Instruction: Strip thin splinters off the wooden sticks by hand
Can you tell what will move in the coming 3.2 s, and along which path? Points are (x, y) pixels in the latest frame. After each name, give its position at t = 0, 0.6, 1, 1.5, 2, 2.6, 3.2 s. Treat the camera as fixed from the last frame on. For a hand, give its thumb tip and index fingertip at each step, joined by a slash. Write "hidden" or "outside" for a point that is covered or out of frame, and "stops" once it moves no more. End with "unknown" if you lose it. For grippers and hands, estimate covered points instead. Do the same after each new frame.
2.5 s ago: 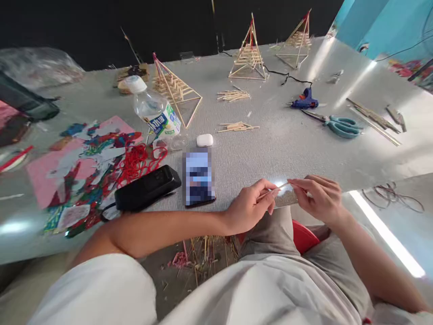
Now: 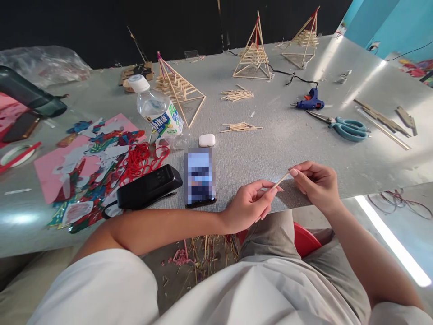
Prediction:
thin wooden stick: (278, 183) (279, 183) (282, 182) (278, 186) (296, 174) (245, 90) (233, 109)
left hand: (282, 190)/(282, 196) (281, 191)/(281, 196) (281, 189)/(285, 196) (280, 190)/(283, 201) (281, 196)/(277, 211) (282, 206)/(275, 223) (279, 217)/(273, 230)
right hand: (289, 171)/(290, 175) (297, 169)/(303, 178) (297, 166)/(290, 172) (288, 173)/(284, 181) (311, 153)/(304, 163) (247, 91)/(251, 98) (248, 104)/(244, 107)

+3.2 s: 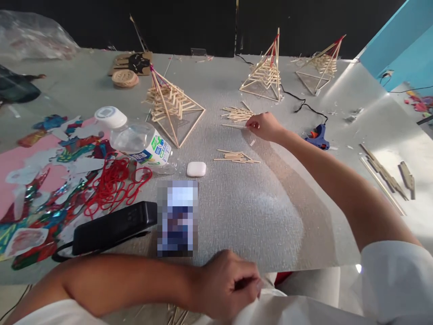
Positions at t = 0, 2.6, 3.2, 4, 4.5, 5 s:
thin wooden stick: (235, 126) (238, 153) stops
thin wooden stick: hidden hidden hidden hidden (274, 181) (263, 244)
left hand: (259, 288)/(251, 302) (264, 286)/(257, 297) (267, 281)/(259, 296) (266, 276)/(258, 289) (259, 254)/(263, 250) (261, 253)/(259, 260)

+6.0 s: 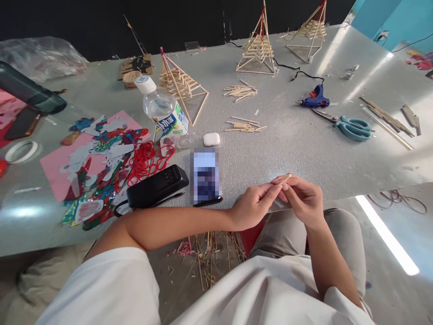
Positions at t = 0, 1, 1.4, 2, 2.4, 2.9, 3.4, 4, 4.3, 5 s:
thin wooden stick: (281, 181) (284, 184) (285, 183) (281, 182) (273, 181) (278, 184) (281, 191) (278, 185) (278, 185) (285, 194)
left hand: (280, 187)/(282, 202) (284, 189)/(286, 208) (284, 189)/(286, 205) (281, 185)/(282, 204) (279, 183)/(271, 206) (280, 186)/(276, 212) (287, 194)/(290, 208) (280, 187)/(288, 196) (282, 188)/(287, 201) (286, 198)/(288, 212)
right hand: (282, 185)/(276, 187) (284, 190)/(281, 190) (283, 187)/(283, 189) (288, 192)/(286, 196) (243, 245)/(245, 252) (291, 211)/(285, 205) (286, 185)/(287, 186) (287, 183)/(279, 179) (289, 184)/(278, 179) (291, 190)/(285, 194)

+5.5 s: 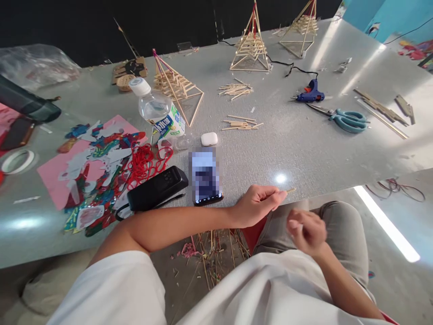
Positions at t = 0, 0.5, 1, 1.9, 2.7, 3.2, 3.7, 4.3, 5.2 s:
thin wooden stick: (286, 192) (286, 203) (284, 192) (288, 184) stops
left hand: (286, 195)/(269, 211) (298, 208)/(276, 222) (290, 194)/(283, 207) (289, 194)/(294, 201) (288, 195)/(294, 203) (287, 191)/(289, 200) (288, 194)/(290, 202) (286, 193)/(289, 202) (286, 192)/(285, 203)
right hand: (284, 219)/(284, 228) (294, 201)/(290, 205) (297, 191)/(296, 193) (292, 171)/(288, 180) (298, 173)/(296, 181) stops

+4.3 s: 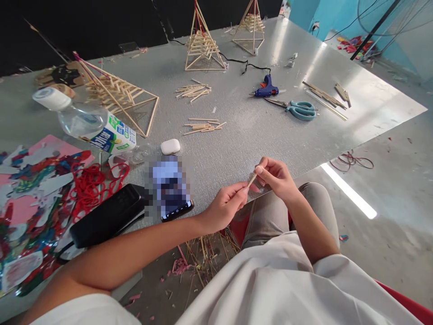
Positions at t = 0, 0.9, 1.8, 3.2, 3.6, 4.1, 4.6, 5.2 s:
left hand: (251, 188)/(258, 196) (251, 187)/(254, 198) (259, 210)/(251, 213) (250, 188)/(260, 191) (253, 187)/(251, 199) (248, 193)/(258, 199) (252, 190)/(256, 199) (254, 186)/(258, 195)
right hand: (256, 168)/(261, 177) (256, 167)/(260, 177) (258, 166)/(260, 176) (259, 166)/(251, 172) (258, 170)/(250, 175) stops

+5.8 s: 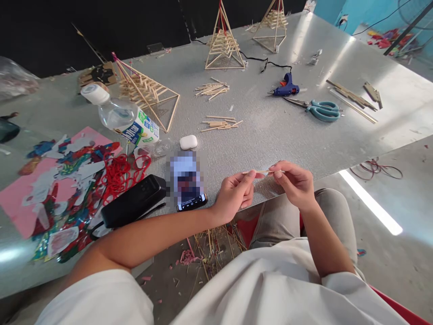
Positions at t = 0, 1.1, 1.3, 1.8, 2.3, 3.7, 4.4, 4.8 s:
thin wooden stick: (260, 172) (264, 178) (267, 176) (261, 179) (265, 188) (272, 206) (284, 233) (284, 236)
left hand: (257, 171)/(265, 181) (261, 178)/(269, 186) (266, 182)/(268, 185) (262, 178)/(267, 183) (268, 190)/(270, 194) (276, 208)/(275, 209) (276, 238)/(276, 239) (275, 238)/(278, 236)
right hand: (275, 172)/(268, 172) (275, 172)/(268, 174) (268, 178)/(266, 176) (275, 178)/(261, 176) (278, 186)/(269, 188) (283, 206)/(277, 211) (281, 228)/(286, 236) (282, 237)/(284, 239)

